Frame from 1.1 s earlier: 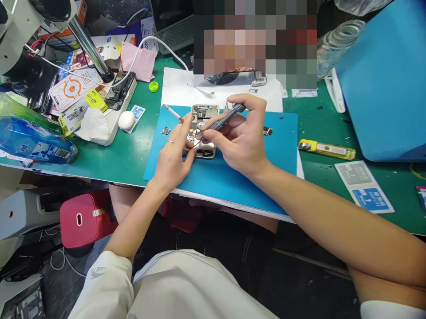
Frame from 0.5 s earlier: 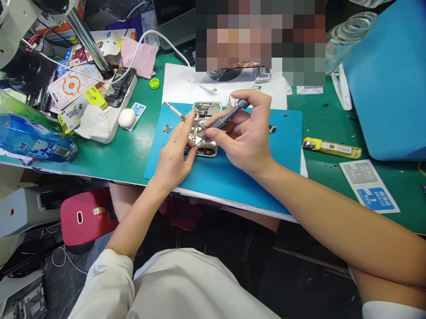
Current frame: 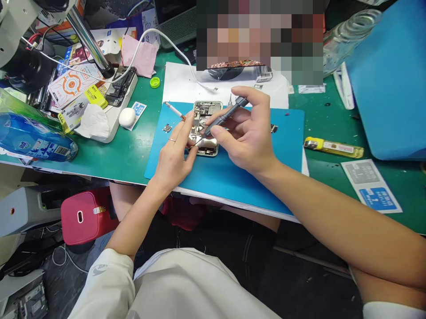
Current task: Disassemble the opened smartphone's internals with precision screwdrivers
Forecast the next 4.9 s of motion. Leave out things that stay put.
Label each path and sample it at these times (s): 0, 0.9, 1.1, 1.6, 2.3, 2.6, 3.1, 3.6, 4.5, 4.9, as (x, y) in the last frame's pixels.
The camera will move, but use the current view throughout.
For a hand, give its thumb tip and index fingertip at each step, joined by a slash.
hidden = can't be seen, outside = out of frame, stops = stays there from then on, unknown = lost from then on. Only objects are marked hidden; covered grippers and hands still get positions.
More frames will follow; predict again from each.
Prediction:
dark grey precision screwdriver: (224, 116) (223, 117) (224, 116) (227, 113) (229, 109) (227, 113) (229, 113) (235, 106) (219, 123) (217, 124)
lit cigarette: (175, 110) (176, 110) (177, 111) (151, 133) (99, 207) (106, 205) (103, 211) (125, 177) (175, 118) (175, 117)
left hand: (193, 146)/(197, 111) (193, 146)/(198, 112) (193, 147)/(198, 112) (174, 161)/(170, 133) (105, 206)/(104, 206) (106, 202)/(107, 203) (102, 206)/(104, 207) (154, 199)/(137, 179) (194, 144)/(192, 114) (193, 144)/(191, 115)
right hand: (209, 132)/(226, 97) (209, 133)/(225, 98) (209, 132)/(226, 96) (213, 125)/(231, 90) (214, 123)/(234, 86) (211, 129)/(227, 92) (212, 129)/(230, 89) (222, 118)/(253, 77) (207, 140)/(219, 108) (206, 141)/(217, 110)

